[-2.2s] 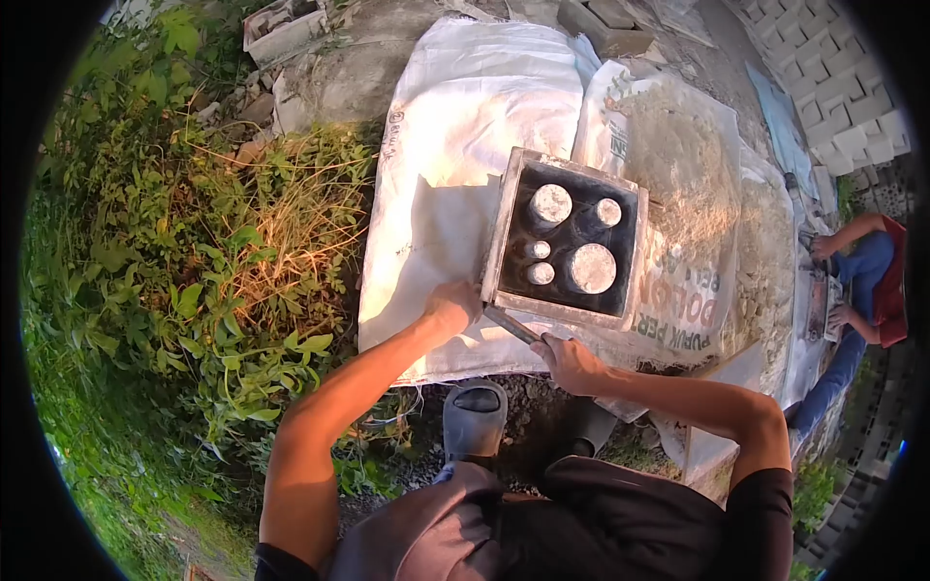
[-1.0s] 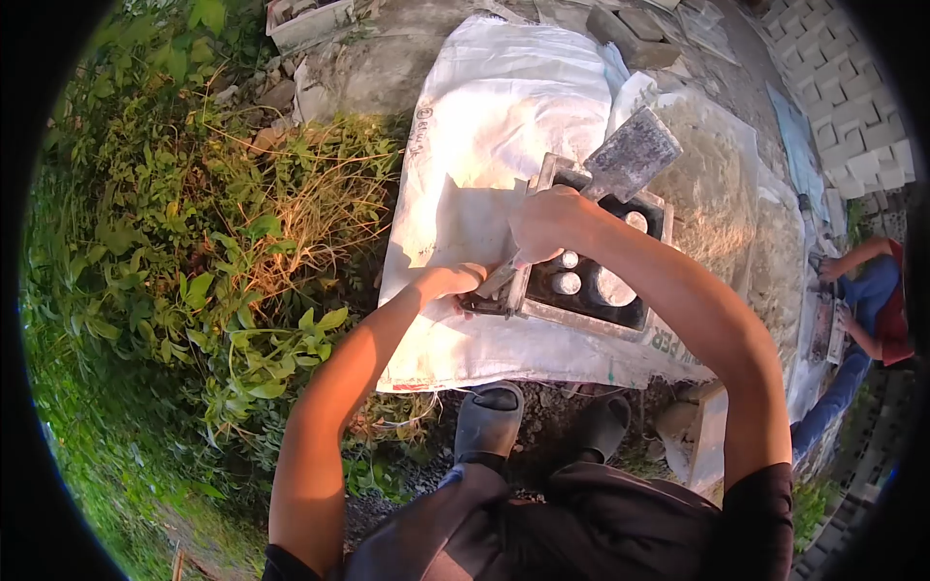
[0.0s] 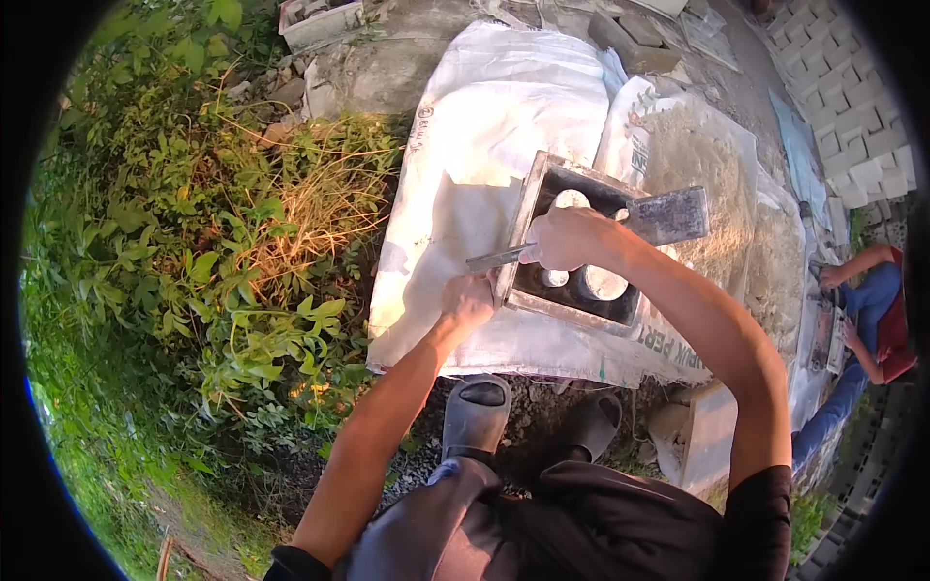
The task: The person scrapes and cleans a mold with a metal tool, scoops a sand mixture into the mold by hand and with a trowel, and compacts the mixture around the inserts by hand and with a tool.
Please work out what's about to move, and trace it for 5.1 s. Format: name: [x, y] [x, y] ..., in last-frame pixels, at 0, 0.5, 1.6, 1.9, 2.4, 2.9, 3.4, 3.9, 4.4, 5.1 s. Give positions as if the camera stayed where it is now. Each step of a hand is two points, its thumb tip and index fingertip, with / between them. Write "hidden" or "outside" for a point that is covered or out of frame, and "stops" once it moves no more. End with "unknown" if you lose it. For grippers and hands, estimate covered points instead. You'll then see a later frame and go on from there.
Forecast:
long metal bar with flat rectangular head: [596, 232] [541, 215] [441, 383] [432, 350] [451, 346] [442, 356] [443, 372] [443, 379] [429, 335] [452, 205]
left hand: [494, 288]/[482, 285] [430, 233]/[455, 252] [377, 420]/[433, 437] [402, 393]/[427, 372] [417, 388]/[439, 371] [485, 368]/[430, 372] [476, 398]/[435, 390] [472, 402]/[436, 401] [495, 356]/[419, 353] [407, 261]/[404, 240]
right hand: [525, 261]/[546, 253] [493, 266]/[504, 249] [437, 318]/[429, 343] [437, 308]/[421, 325] [450, 308]/[432, 325] [500, 309]/[494, 284] [506, 307]/[497, 275] [503, 307]/[494, 280] [510, 298]/[500, 276] [531, 276]/[531, 239]

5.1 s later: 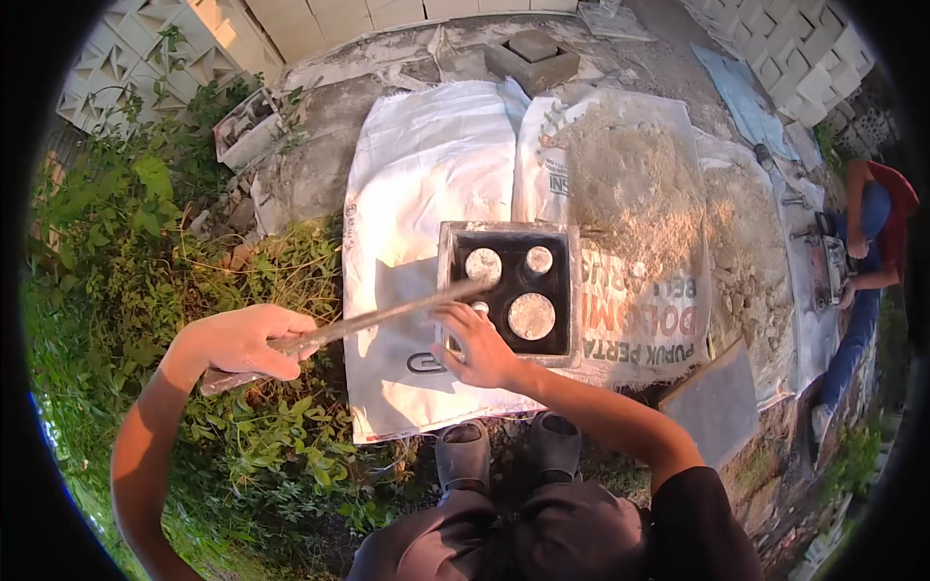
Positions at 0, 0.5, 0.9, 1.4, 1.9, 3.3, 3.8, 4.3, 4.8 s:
long metal bar with flat rectangular head: [327, 334] [589, 237] [624, 261] [605, 252] [582, 241] [648, 283] [616, 305] [600, 298] [613, 299]
left hand: [302, 383]/[306, 364] [551, 264]/[549, 262] [451, 246]/[433, 244] [438, 252]/[447, 260] [419, 269]/[428, 279] [582, 241]/[581, 234] [581, 219]/[574, 222] [579, 233]/[568, 229] [581, 232]/[569, 228]
right hand: [438, 348]/[431, 317] [616, 210]/[599, 223] [629, 272]/[624, 277] [581, 283]/[583, 288] [580, 276]/[583, 278] [644, 288]/[655, 274] [604, 320]/[617, 308] [599, 301]/[615, 266] [610, 294]/[618, 254]

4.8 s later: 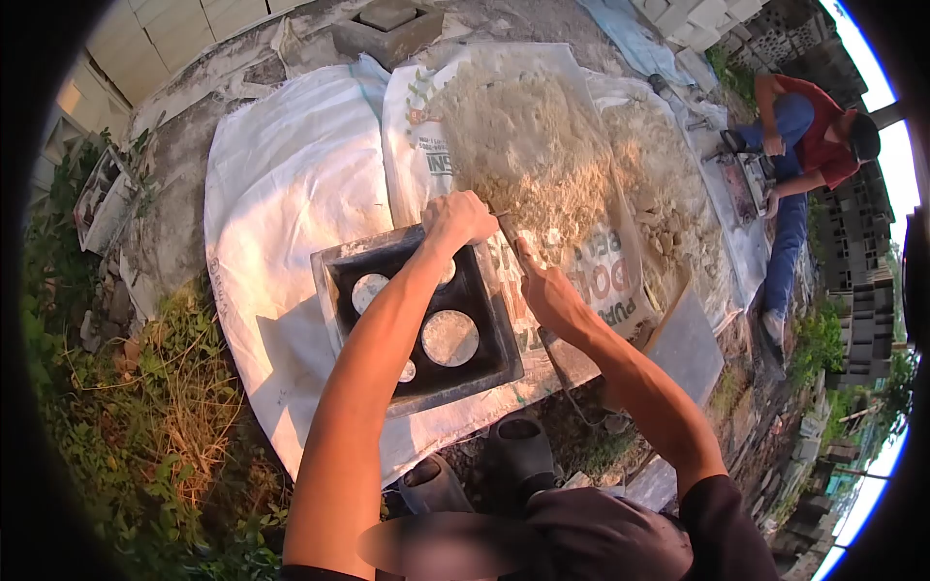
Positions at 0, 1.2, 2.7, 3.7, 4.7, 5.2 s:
long metal bar with flat rectangular head: [545, 298] [573, 348] [556, 329] [556, 329] [564, 340] [554, 363]
left hand: [481, 219]/[465, 216] [325, 275]/[309, 260] [342, 324]/[331, 307] [337, 336]/[318, 319] [550, 352]/[565, 328] [565, 367]/[575, 364]
right hand: [535, 283]/[532, 234] [560, 345]/[576, 325] [469, 255]/[487, 235] [488, 293]/[495, 264] [569, 359]/[572, 355] [566, 394]/[570, 383]

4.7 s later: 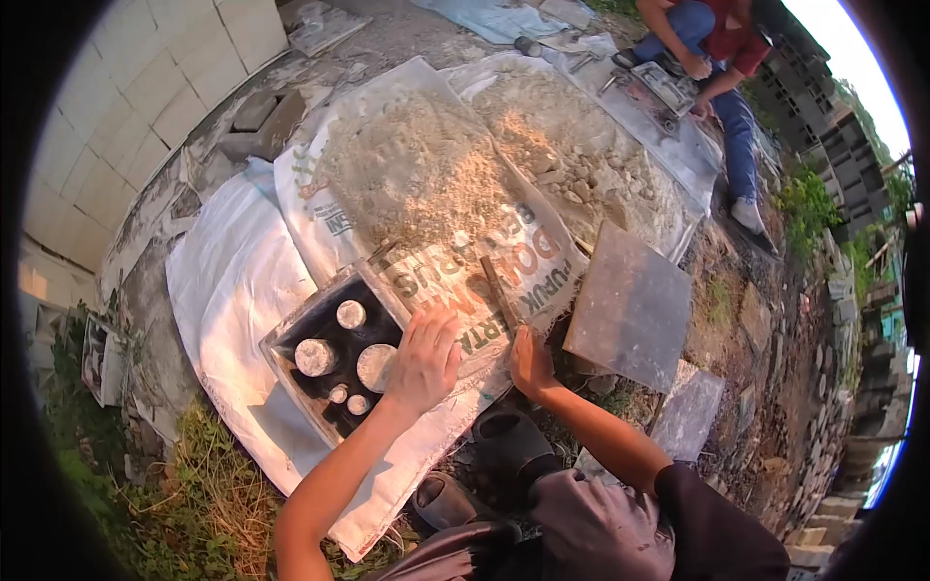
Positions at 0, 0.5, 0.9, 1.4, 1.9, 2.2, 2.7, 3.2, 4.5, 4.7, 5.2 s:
long metal bar with flat rectangular head: [511, 327] [509, 353] [524, 345] [483, 304] [510, 314] stops
trowel with dark rectangular blade: hidden hidden hidden [584, 481] [584, 481] [585, 473] [637, 473] [529, 318] [386, 150] [402, 145] [447, 95]
trowel with pale square blade: [589, 468] [589, 468] [589, 468] [589, 468] [589, 483] [578, 484] [626, 493] [597, 346] [476, 99] [474, 100] [476, 107]
left hand: [456, 349]/[459, 323] [508, 353]/[519, 346] [542, 346]/[519, 334] [493, 306]/[490, 320] [571, 430]/[572, 431] [583, 468]/[580, 455] [640, 471]/[632, 468] [530, 305]/[528, 312] [394, 150]/[405, 158] [413, 140]/[416, 150] [458, 85]/[459, 106]
right hand: [518, 343]/[521, 337] [526, 376]/[526, 365] [577, 410]/[575, 392] [520, 414]/[512, 412] [608, 493]/[606, 494] [573, 488]/[586, 493] [627, 506]/[626, 505] [628, 362]/[605, 357] [485, 93]/[501, 104] [478, 102]/[493, 109] [457, 90]/[466, 98]

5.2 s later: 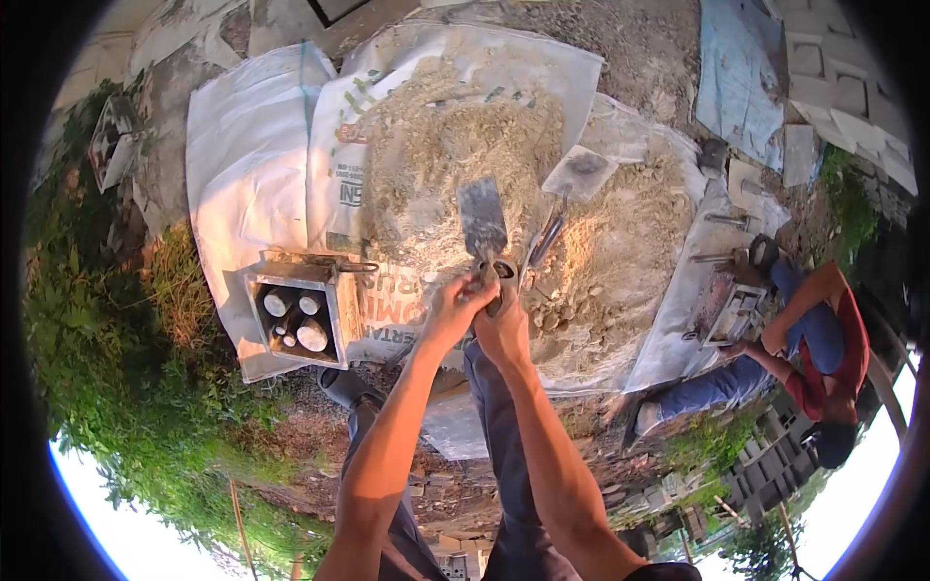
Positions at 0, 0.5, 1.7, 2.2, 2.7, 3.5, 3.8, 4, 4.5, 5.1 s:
trowel with dark rectangular blade: [490, 259] [381, 299] [275, 408] [276, 447] [316, 399] [462, 300] [494, 243] [472, 229] [441, 237] [350, 317]
left hand: [491, 285]/[483, 281] [347, 372]/[358, 367] [350, 443]/[342, 430] [261, 419]/[253, 401] [315, 385]/[313, 379] [350, 364]/[343, 352] [399, 276]/[373, 251] [435, 236]/[392, 210] [399, 212]/[394, 196] [289, 323]/[285, 299]
right hand: [479, 296]/[491, 289] [379, 342]/[409, 324] [288, 399]/[317, 393] [287, 439]/[302, 420] [304, 378]/[331, 378] [454, 294]/[482, 263] [487, 245]/[502, 235] [467, 240]/[481, 230] [440, 243]/[451, 246] [354, 320]/[366, 314]

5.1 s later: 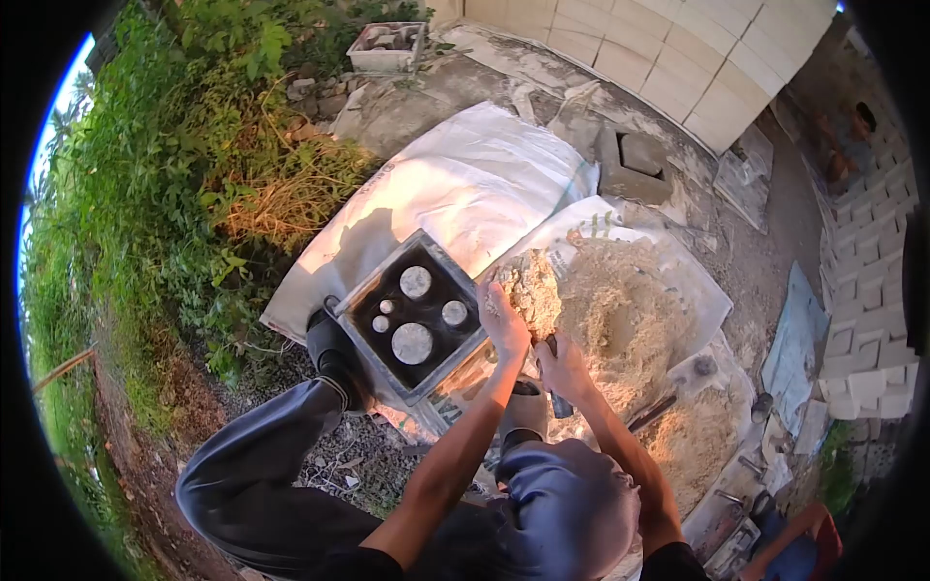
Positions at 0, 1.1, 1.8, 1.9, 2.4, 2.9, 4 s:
trowel with dark rectangular blade: [546, 337] [476, 306] [568, 311] [607, 324] [632, 355] [616, 358] [454, 310]
left hand: [494, 285]/[498, 271] [433, 287]/[426, 267] [491, 316]/[492, 305] [543, 327]/[542, 310] [600, 321]/[588, 298] [601, 310]/[600, 306] [367, 308]/[368, 289]
right hand: [540, 345]/[546, 352] [476, 331]/[488, 318] [556, 329]/[567, 320] [597, 331]/[605, 327] [616, 363]/[623, 366] [608, 361]/[614, 366] [455, 337]/[467, 318]

